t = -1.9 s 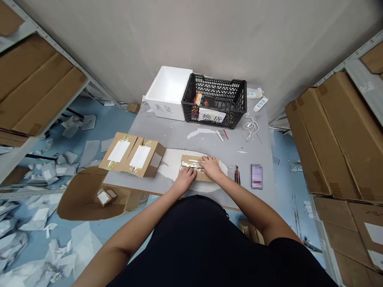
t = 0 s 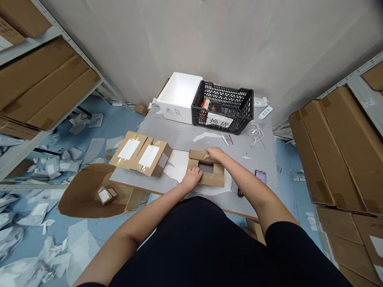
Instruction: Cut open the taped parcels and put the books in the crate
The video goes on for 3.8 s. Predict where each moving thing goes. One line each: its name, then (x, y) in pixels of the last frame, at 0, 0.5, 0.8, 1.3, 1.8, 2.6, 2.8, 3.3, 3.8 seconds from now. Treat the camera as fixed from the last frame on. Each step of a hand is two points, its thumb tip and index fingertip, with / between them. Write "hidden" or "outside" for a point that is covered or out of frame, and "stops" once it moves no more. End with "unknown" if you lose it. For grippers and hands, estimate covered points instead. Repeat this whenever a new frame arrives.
left hand: (200, 184)/(201, 174) (202, 183)/(201, 178) (208, 183)/(208, 176) (213, 184)/(211, 175) (215, 181)/(216, 181) (201, 190)/(204, 179) (201, 175)/(204, 172) (199, 170)/(197, 172) (187, 165)/(189, 164)
right hand: (205, 159)/(206, 155) (204, 155)/(205, 152) (204, 153)/(206, 151) (205, 152)/(206, 150) (206, 151)/(206, 148) (216, 142)/(214, 140) (216, 149)/(211, 145) (212, 174)/(214, 175) (215, 173)/(213, 171)

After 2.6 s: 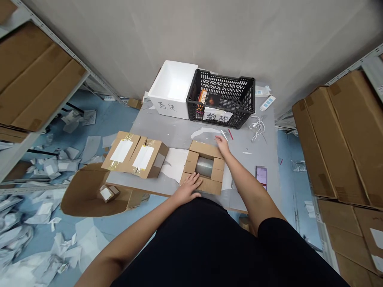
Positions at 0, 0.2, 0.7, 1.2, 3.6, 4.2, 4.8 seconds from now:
small green and white book: hidden hidden hidden hidden (203, 169) (208, 166) (214, 175)
left hand: (199, 192)/(202, 180) (199, 177)/(202, 173) (197, 172)/(195, 173) (184, 167)/(186, 165) (200, 168)/(200, 164) (202, 164)/(202, 156) (199, 170)/(199, 169)
right hand: (214, 140)/(212, 137) (214, 149)/(209, 144) (211, 175)/(212, 176) (214, 174)/(212, 171) (210, 168)/(212, 163) (218, 169)/(215, 165) (225, 181)/(226, 173)

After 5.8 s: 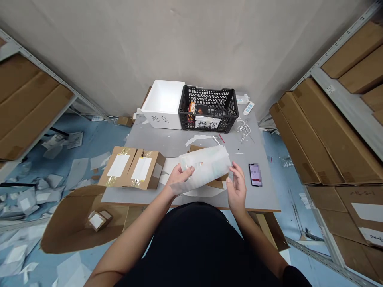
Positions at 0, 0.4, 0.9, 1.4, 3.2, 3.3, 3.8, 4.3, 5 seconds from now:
small green and white book: (205, 167) (199, 173) (208, 168) (212, 164) (198, 175) (198, 175) (204, 174) (208, 174) (207, 169)
white foam wrapping sheet: (203, 167) (190, 186) (191, 182) (207, 181) (268, 254) (276, 255) hidden hidden hidden
left hand: (195, 167)/(196, 161) (196, 164)/(196, 159) (190, 145)/(192, 143) (201, 179)/(199, 161) (192, 176)/(192, 169) (192, 175)/(192, 169) (196, 173)/(198, 165) (201, 170)/(206, 163) (197, 171)/(196, 161)
right hand: (231, 180)/(230, 169) (212, 180)/(213, 154) (210, 173)/(210, 163) (212, 170)/(216, 159) (278, 257)/(279, 253) (270, 240)/(273, 236) (216, 177)/(212, 170) (212, 173)/(207, 166) (218, 165)/(213, 159)

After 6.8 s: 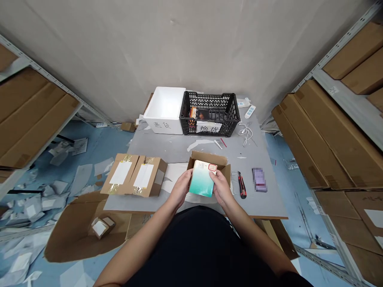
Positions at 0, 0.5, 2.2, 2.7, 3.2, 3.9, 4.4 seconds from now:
small green and white book: (203, 179) (201, 180) (209, 122) (219, 106) (219, 111) (219, 117) (219, 117)
left hand: (192, 173)/(198, 169) (198, 172)/(205, 175) (203, 119)/(203, 115) (213, 106)/(215, 103) (208, 113)/(208, 111) (188, 163)/(183, 159) (189, 174)/(191, 173)
right hand: (211, 172)/(209, 169) (203, 173)/(201, 167) (211, 119)/(211, 114) (221, 106)/(221, 104) unknown

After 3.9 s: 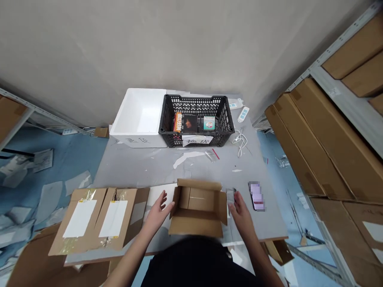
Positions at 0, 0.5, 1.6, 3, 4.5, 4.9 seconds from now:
taped cardboard parcel: (198, 208) (199, 214) outside outside hidden hidden
left hand: (173, 201)/(167, 190) (174, 216)/(178, 210) outside outside (104, 270)/(109, 256) (107, 249)/(110, 239)
right hand: (230, 203)/(236, 190) (224, 225)/(220, 217) outside unknown

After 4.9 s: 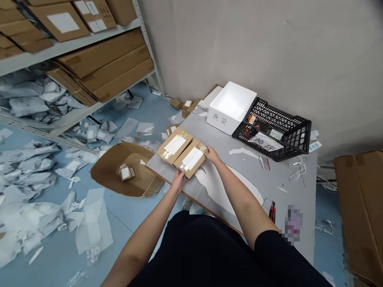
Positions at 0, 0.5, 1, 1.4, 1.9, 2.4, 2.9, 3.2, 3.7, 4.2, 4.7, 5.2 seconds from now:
taped cardboard parcel with white labels: (191, 159) (224, 181) (244, 186) (239, 192) (243, 194) (243, 188) (242, 189) (242, 189) (244, 186) (246, 187) (244, 189) (249, 187)
left hand: (185, 169)/(183, 166) (212, 182)/(211, 176) (232, 184)/(231, 173) (221, 197)/(223, 187) (233, 178)/(232, 177) (230, 176)/(229, 175) (226, 188)/(224, 176) (230, 178)/(227, 176) (230, 186)/(225, 174) (234, 180)/(231, 174) (231, 180)/(228, 173) (235, 182)/(233, 173)
right hand: (203, 151)/(205, 146) (239, 190)/(242, 186) (256, 203)/(258, 199) (256, 216)/(253, 213) (261, 200)/(258, 194) (262, 198)/(260, 193) (263, 201)/(259, 197) (260, 196)/(257, 190) (265, 201)/(262, 195) (264, 195)/(260, 191) (261, 198)/(260, 192) (266, 200)/(262, 195)

